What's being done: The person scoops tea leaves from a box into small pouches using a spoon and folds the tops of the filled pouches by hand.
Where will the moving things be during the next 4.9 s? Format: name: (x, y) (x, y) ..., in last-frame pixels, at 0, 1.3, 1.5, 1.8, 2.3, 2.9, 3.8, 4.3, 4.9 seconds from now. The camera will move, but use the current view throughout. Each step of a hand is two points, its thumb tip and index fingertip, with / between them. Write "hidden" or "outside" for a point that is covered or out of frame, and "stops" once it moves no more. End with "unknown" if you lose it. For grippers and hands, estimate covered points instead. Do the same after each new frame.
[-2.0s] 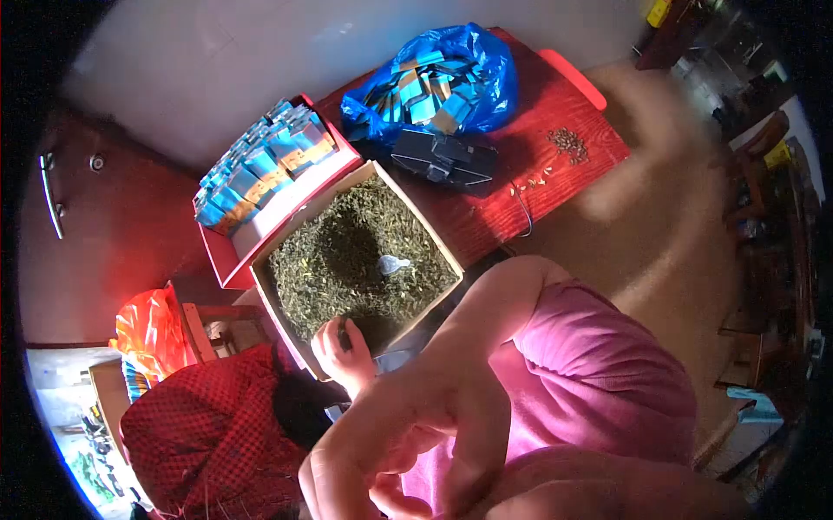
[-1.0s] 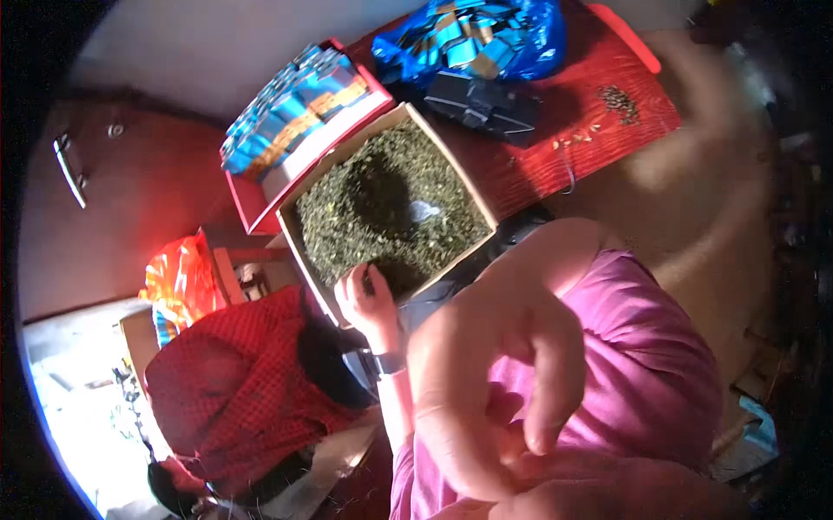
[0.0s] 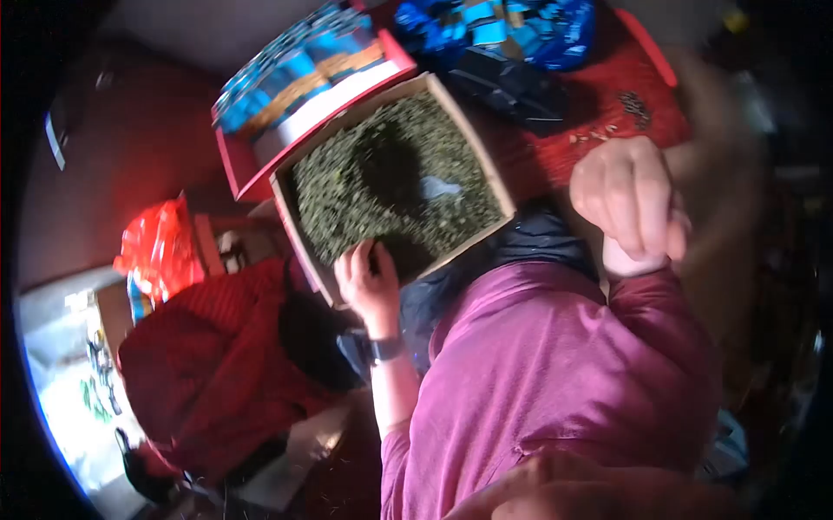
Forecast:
clear plastic spoon: (440, 188) (440, 188) (440, 188) (440, 188) (440, 188) (440, 188) (434, 190) (430, 190) (412, 161)
blue and gold tea pouch: hidden (521, 6) (454, 111) (423, 239) (379, 228) (390, 237) (394, 237) (381, 235) (382, 234)
left hand: (376, 245)/(370, 240) (378, 244)/(372, 240) (378, 245)/(371, 239) (403, 250)/(370, 214) (379, 237)/(371, 217) (387, 254)/(374, 217) (414, 248)/(376, 217) (408, 242)/(359, 224) (404, 241)/(357, 223)
right hand: (689, 264)/(658, 257) (533, 7)/outside (466, 104)/(448, 79) (417, 215)/(405, 217) (419, 213)/(403, 193) (412, 245)/(406, 237) (416, 255)/(404, 241) (451, 223)/(439, 211) (423, 173)/(416, 167)

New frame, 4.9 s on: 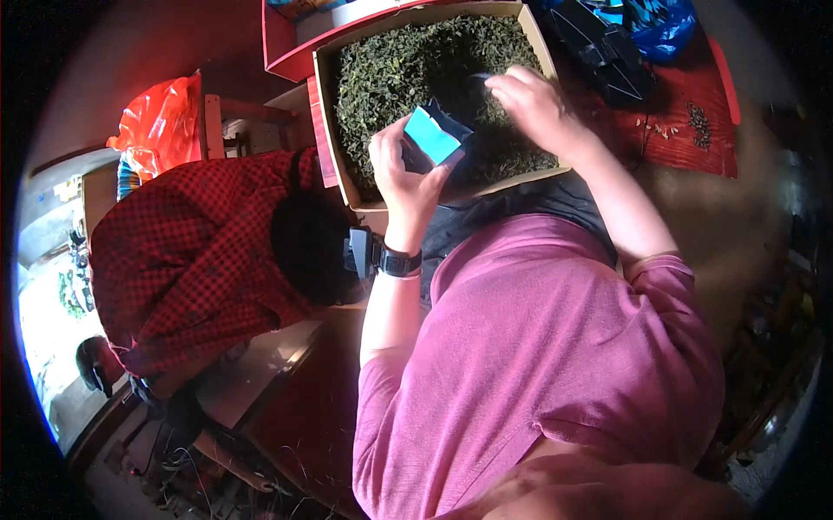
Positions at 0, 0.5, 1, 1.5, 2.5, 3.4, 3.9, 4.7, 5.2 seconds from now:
clear plastic spoon: (482, 78) (494, 104) (490, 96) (501, 78) (472, 103) (505, 91) (461, 115) (495, 99) (465, 109)
right hand: (496, 92)/(492, 83) (507, 91)/(497, 91) (527, 92)/(517, 84) (519, 90)/(513, 82) (506, 124)/(496, 111) (525, 78)/(512, 81) (491, 142)/(480, 127) (518, 84)/(505, 85) (495, 136)/(488, 118)

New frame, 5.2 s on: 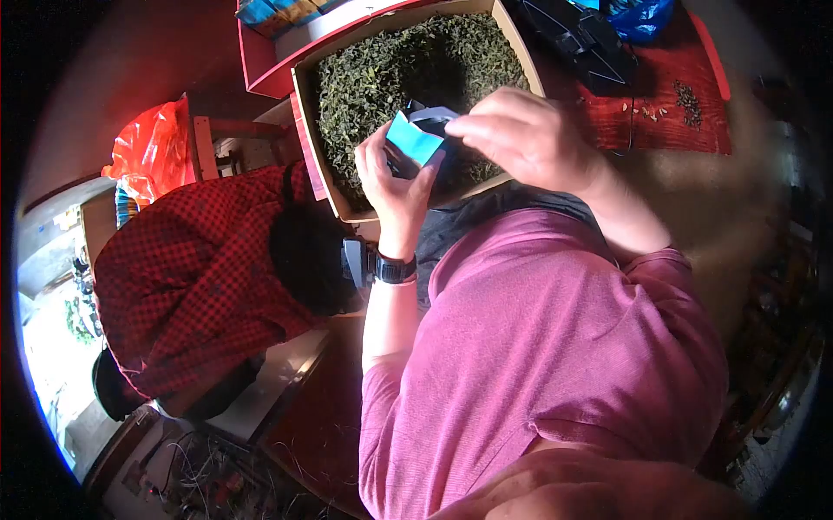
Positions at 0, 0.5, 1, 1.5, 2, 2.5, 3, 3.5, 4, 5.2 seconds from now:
clear plastic spoon: (435, 114) (465, 114) (464, 84) (466, 82) (475, 93) (434, 108) (466, 107) (474, 90) (430, 121) (464, 94)
right hand: (470, 138)/(460, 120) (482, 102)/(476, 95) (510, 77)/(492, 72) (487, 93)/(480, 83) (498, 81)/(485, 82) (476, 130)/(461, 115) (481, 109)/(472, 101) (505, 76)/(489, 75) (466, 151)/(451, 137) (473, 140)/(454, 106)

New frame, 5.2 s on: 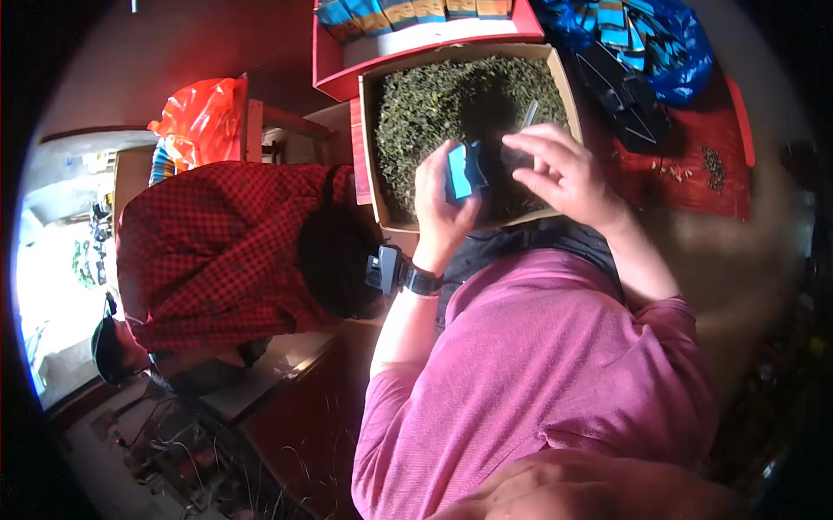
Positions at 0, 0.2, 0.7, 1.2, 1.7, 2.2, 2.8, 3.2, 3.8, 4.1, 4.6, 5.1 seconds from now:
blue and gold tea pouch: (463, 172) (470, 173) (471, 129) (375, 7) (341, 32) stops
blue and gold tea pouch: hidden hidden hidden hidden hidden hidden hidden hidden (617, 17) outside (502, 130) (465, 160)
left hand: (471, 187)/(449, 144) (465, 192)/(456, 144) (459, 185)/(429, 149) (426, 186)/(414, 166) (424, 184)/(415, 166) (427, 184)/(418, 169) (464, 180)/(460, 160) (459, 179)/(448, 157) (452, 176)/(439, 153) (454, 176)/(440, 152) (493, 200)/(452, 144) (471, 187)/(449, 146)
right hand: (518, 175)/(508, 142) (502, 182)/(483, 156) (503, 120)/(499, 108) outside (335, 14)/(329, 1) (432, 64)/(417, 51) (596, 166)/(593, 157) (691, 86)/(686, 78) (617, 33)/(613, 20) outside/(652, 0) (515, 115)/(505, 77) (484, 156)/(475, 117)

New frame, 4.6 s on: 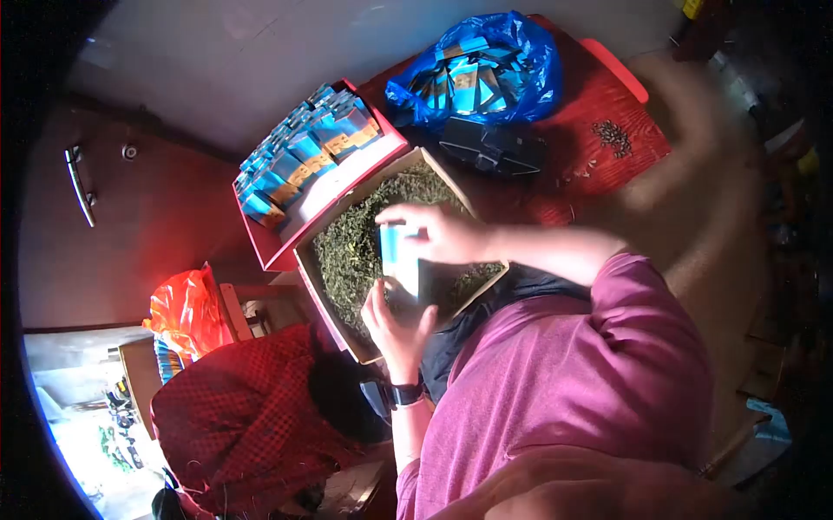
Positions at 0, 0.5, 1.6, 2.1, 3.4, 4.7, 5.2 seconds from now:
blue and gold tea pouch: (400, 259) (388, 292) (399, 291) (401, 288) (389, 292) stops
left hand: (430, 306)/(376, 283) (409, 305)/(376, 284) (414, 309)/(375, 286) (416, 308)/(376, 288) (409, 306)/(369, 291) stops
right hand: (404, 240)/(380, 217) (395, 286)/(370, 266) (414, 301)/(407, 291) (418, 299)/(412, 289) (419, 237)/(419, 233) (415, 230)/(410, 225) (420, 244)/(419, 248)

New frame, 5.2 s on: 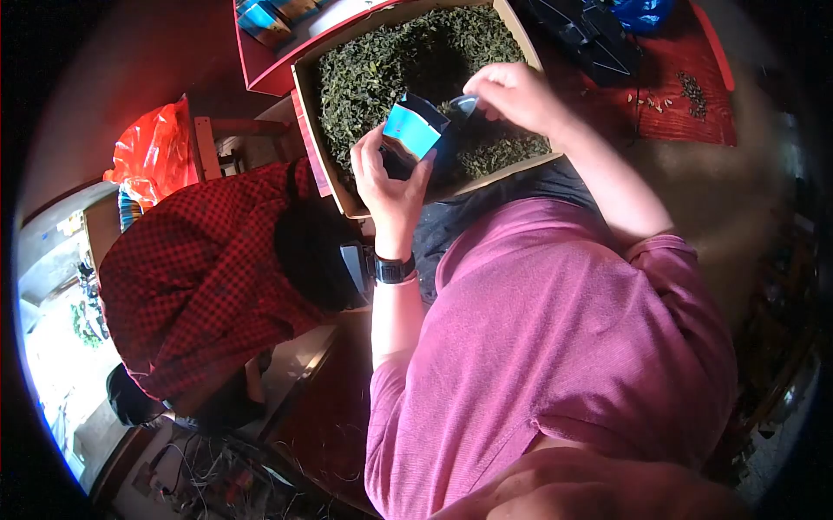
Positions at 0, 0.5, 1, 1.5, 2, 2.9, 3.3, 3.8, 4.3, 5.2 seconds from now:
clear plastic spoon: (463, 104) (436, 93) (455, 64) (461, 108) (446, 92) (465, 106) (455, 85) (467, 74) (467, 83) (459, 86)
right hand: (468, 87)/(462, 92) (465, 93)/(452, 83) (475, 69)/(465, 55) (469, 89)/(464, 94) (473, 95)/(456, 82) (472, 87)/(470, 93) (485, 78)/(469, 70) (478, 73)/(471, 64) (483, 66)/(473, 71) (469, 93)/(465, 85)

